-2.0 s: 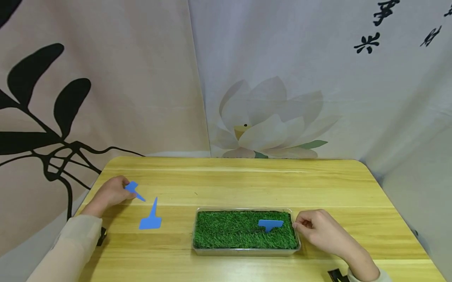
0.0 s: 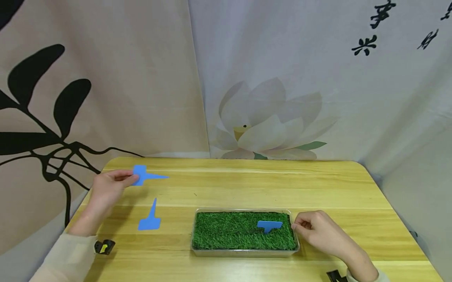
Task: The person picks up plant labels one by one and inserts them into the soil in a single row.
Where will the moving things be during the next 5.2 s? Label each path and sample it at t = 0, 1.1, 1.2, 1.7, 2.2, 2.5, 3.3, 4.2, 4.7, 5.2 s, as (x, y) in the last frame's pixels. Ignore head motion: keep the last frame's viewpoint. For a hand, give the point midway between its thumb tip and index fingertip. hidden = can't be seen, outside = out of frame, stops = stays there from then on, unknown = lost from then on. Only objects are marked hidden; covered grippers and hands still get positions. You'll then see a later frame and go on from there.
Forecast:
blue T-shaped plant label: (144, 176) (183, 184) (184, 184) (194, 191) (205, 198) (211, 203) (221, 213) (226, 218) (229, 220) (232, 221)
left hand: (135, 174) (171, 183) (173, 184) (183, 190) (193, 197) (201, 201) (212, 210) (219, 216) (222, 218) (226, 219)

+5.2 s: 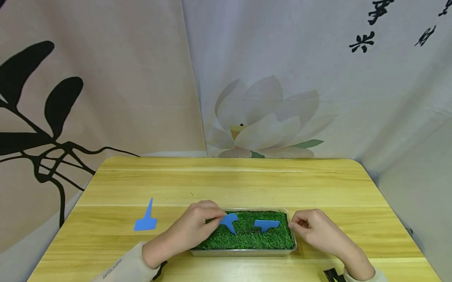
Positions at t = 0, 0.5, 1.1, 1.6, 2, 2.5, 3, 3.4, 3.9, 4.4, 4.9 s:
blue T-shaped plant label: (229, 221) (232, 221) (234, 222) (236, 223) stops
left hand: (223, 219) (226, 217) (227, 217) (229, 218) (229, 220) (229, 221) (233, 223) stops

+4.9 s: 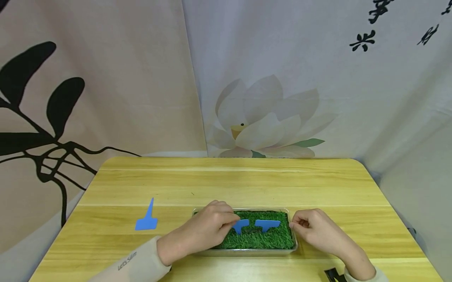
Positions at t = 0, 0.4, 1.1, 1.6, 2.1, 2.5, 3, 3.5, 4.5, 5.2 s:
left hand: (235, 222) (220, 207) (172, 192) (152, 210) (150, 229) (151, 224) (143, 220) (132, 211) (138, 214) (140, 210)

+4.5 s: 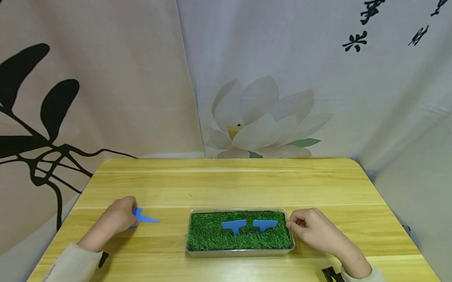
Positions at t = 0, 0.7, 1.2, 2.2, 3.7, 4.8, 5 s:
blue T-shaped plant label: (141, 218) (142, 215) (142, 214) (141, 212) (155, 187) (186, 210) (190, 214)
left hand: (135, 217) (137, 212) (137, 213) (136, 211) (144, 186) (176, 208) (181, 213)

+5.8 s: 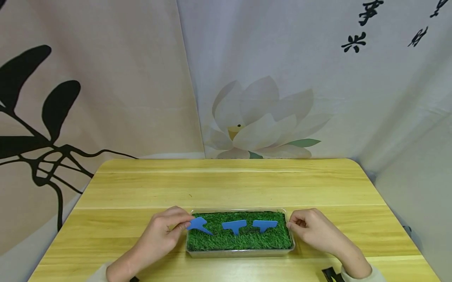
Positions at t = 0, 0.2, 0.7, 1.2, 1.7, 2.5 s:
blue T-shaped plant label: (198, 226) (198, 226) (199, 227) (204, 228) (208, 230) hidden

